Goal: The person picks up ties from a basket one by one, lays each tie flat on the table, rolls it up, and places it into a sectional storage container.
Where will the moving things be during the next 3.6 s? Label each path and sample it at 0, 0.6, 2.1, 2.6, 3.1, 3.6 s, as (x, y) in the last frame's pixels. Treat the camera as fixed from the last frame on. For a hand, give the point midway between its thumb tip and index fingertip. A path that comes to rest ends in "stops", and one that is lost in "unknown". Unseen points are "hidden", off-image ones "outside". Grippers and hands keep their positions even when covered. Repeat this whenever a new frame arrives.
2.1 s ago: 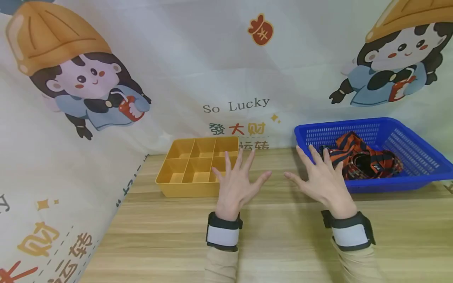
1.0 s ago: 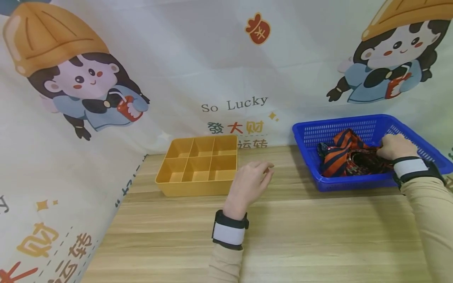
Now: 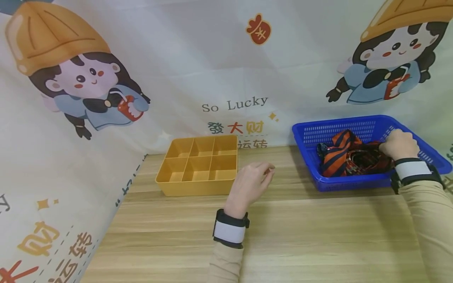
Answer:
orange and navy striped tie: (348, 149) (353, 145) (314, 175) (316, 165) (311, 184) (287, 216)
left hand: (265, 169) (273, 166) (280, 174) (246, 164) (223, 189) (226, 216)

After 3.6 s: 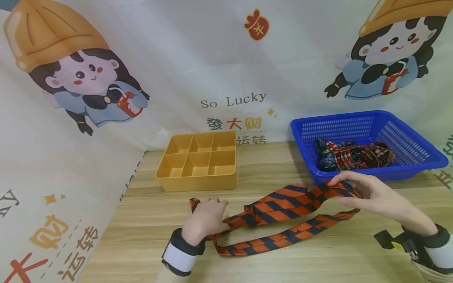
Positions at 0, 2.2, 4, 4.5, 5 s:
orange and navy striped tie: (285, 210) (291, 210) (288, 204) (284, 212) (286, 219)
left hand: (225, 211) (202, 199) (192, 201) (183, 211) (173, 201)
right hand: (324, 187) (384, 198) unknown

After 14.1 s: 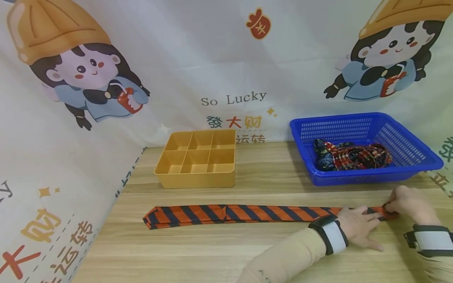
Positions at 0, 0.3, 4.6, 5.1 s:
orange and navy striped tie: (265, 213) (264, 213) (253, 214) (251, 213)
left hand: (367, 230) (366, 230) (343, 210) (343, 209)

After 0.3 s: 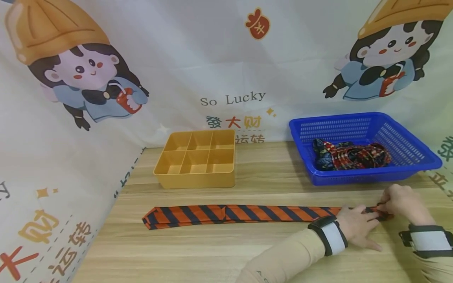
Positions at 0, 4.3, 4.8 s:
orange and navy striped tie: (263, 213) (253, 214) (251, 213)
left hand: (366, 230) (342, 209) (342, 209)

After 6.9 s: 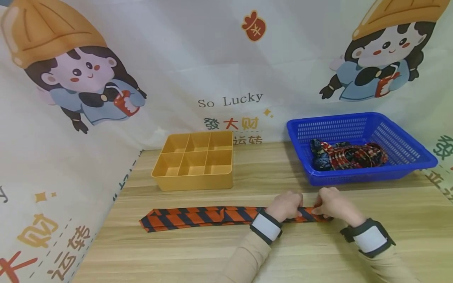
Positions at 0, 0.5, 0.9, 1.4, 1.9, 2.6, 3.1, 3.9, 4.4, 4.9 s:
left hand: (289, 207) (290, 208) (309, 208) (301, 208) (296, 210) (275, 206) (290, 205) (288, 206) (276, 209) (291, 206)
right hand: (304, 206) (305, 206) (304, 204) (301, 206) (298, 206) (295, 207) (296, 200) (292, 205) (296, 203) (293, 201)

